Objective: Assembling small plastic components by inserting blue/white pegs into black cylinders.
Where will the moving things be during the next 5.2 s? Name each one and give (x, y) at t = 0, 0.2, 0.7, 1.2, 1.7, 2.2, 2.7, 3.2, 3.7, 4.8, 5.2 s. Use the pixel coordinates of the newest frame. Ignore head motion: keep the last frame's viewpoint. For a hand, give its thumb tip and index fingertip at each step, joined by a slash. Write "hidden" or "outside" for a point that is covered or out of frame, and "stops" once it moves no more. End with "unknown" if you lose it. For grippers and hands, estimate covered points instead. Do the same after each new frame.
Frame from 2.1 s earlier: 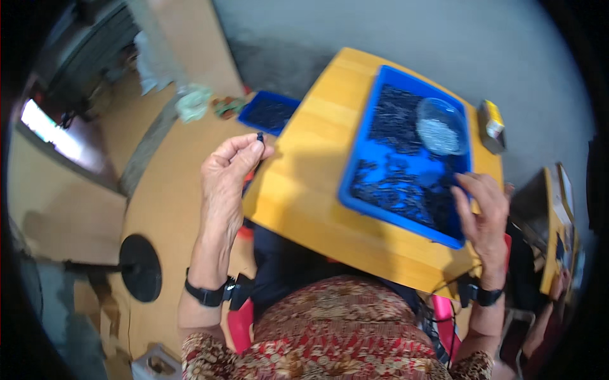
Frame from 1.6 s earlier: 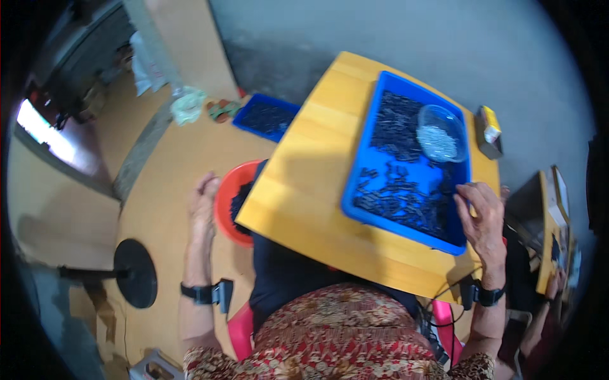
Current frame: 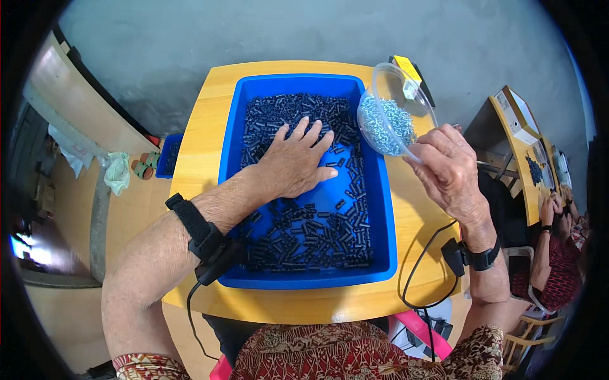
clear plastic bowl of pegs: (396, 114) (396, 117) (402, 117) (397, 119) (375, 111) (306, 107) (303, 112) stops
pile of black plastic cylinders: (290, 125) (289, 125) (301, 129) (292, 135) (289, 138) (287, 166) (271, 162) stops
small black plastic cylinder: hidden hidden hidden hidden hidden hidden hidden hidden (309, 200) (300, 268) (297, 295)
left hand: (332, 172)/(327, 133) (331, 181)/(328, 138) (322, 163)/(315, 123) (331, 195)/(324, 148) (325, 202)/(312, 152) (287, 227)/(276, 180) (265, 261)/(267, 214) (259, 279)/(261, 243) (265, 250)/(266, 231) (288, 307)/(299, 296) (291, 302)/(296, 288)
right hand: (413, 161)/(415, 154) (414, 163)/(417, 156) (417, 162)/(421, 155) (414, 163)/(418, 156) (402, 160)/(405, 152) (338, 138)/(337, 133) (341, 152)/(345, 148) (335, 183)/(330, 175) (321, 207)/(316, 197) (294, 311)/(285, 303) (297, 306)/(293, 296)

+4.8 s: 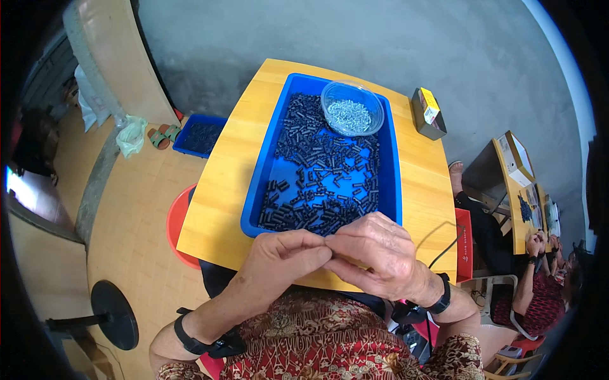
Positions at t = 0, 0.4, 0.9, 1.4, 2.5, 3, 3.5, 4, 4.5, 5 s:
small black plastic cylinder: (338, 224) (333, 246) (318, 259) (294, 250) (294, 239) (320, 235) (335, 237) (337, 238) (336, 240) (334, 245)
small silvery-blue peg: hidden hidden hidden hidden (348, 130) (350, 203) (346, 228) (343, 233) (339, 240) (337, 243)
left hand: (326, 253)/(333, 248) (326, 253)/(330, 243) (316, 267)/(318, 257) (293, 257)/(294, 249) (293, 246)/(295, 238) (318, 246)/(319, 235) (332, 247)/(334, 236) (334, 249)/(335, 237) (331, 250)/(330, 238) (330, 254)/(329, 242)
right hand: (328, 261)/(331, 241) (330, 258)/(337, 238) (342, 253)/(344, 235) (366, 130)/(365, 127) (354, 125)/(347, 120) (362, 206)/(356, 194) (354, 238)/(350, 225) (349, 238)/(351, 232) (345, 248)/(348, 242) (344, 251)/(341, 241)

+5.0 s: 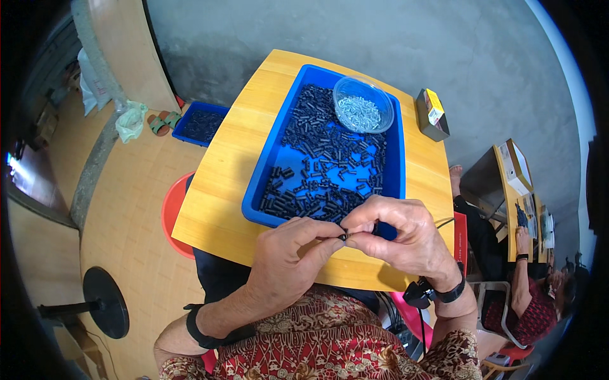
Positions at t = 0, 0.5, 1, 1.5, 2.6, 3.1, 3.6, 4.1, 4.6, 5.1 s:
small black plastic cylinder: (343, 237) (342, 233) (340, 233) (332, 233) hidden (312, 233) (317, 221) stops
small black plastic insert: hidden hidden hidden hidden hidden (352, 170) (341, 193) (333, 205) (322, 220) (326, 221)
left hand: (337, 245)/(337, 233) (339, 243)/(336, 232) (336, 242)/(337, 232) (327, 242)/(327, 230) (322, 246)/(326, 238) (311, 241)/(313, 232) (316, 228)/(320, 217) (315, 226)/(317, 213) stops
right hand: (352, 242)/(350, 232) (352, 236)/(353, 227) (349, 236)/(348, 230) (343, 242)/(340, 231) (330, 257)/(330, 234) (359, 174)/(358, 167) (349, 200)/(352, 191) (333, 231)/(334, 225) (329, 233)/(331, 218) (334, 226)/(330, 217)

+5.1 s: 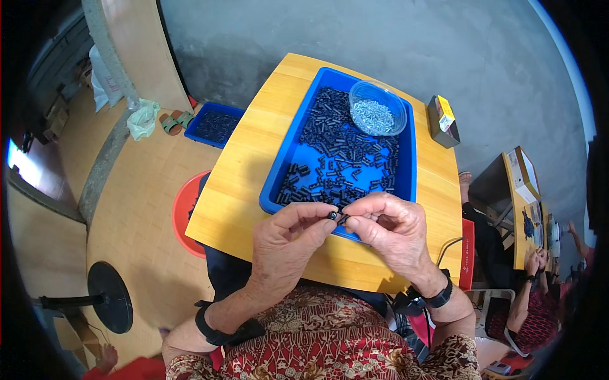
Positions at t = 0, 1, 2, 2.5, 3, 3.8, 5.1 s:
small black plastic cylinder: (332, 216) (342, 223) (339, 220) (341, 224) (346, 225) hidden hidden
left hand: (330, 226)/(331, 211) (338, 232)/(341, 217) (338, 226)/(342, 219) (337, 229)/(345, 227) (341, 228)/(348, 228) (336, 238)/(343, 241) (187, 189)/(191, 182)
right hand: (350, 224)/(346, 215) (356, 225)/(358, 217) (343, 237)/(346, 208) (342, 237)/(347, 214) (345, 238)/(353, 216) (341, 247)/(355, 243) (395, 163)/(394, 158)

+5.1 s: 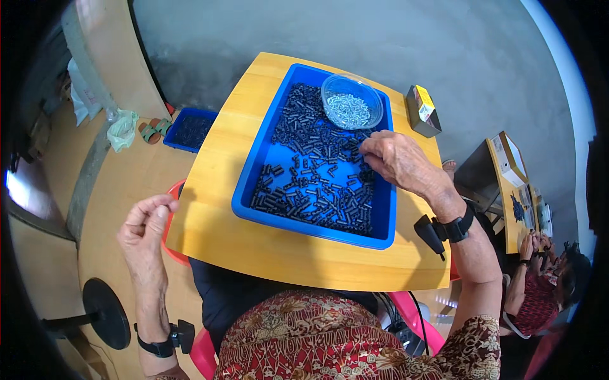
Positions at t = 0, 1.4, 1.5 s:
left hand: (160, 205)/(164, 197) (317, 209)/(319, 192) (317, 210)/(319, 194)
right hand: (371, 158)/(369, 153) (327, 219)/(330, 207) (327, 220)/(330, 207)

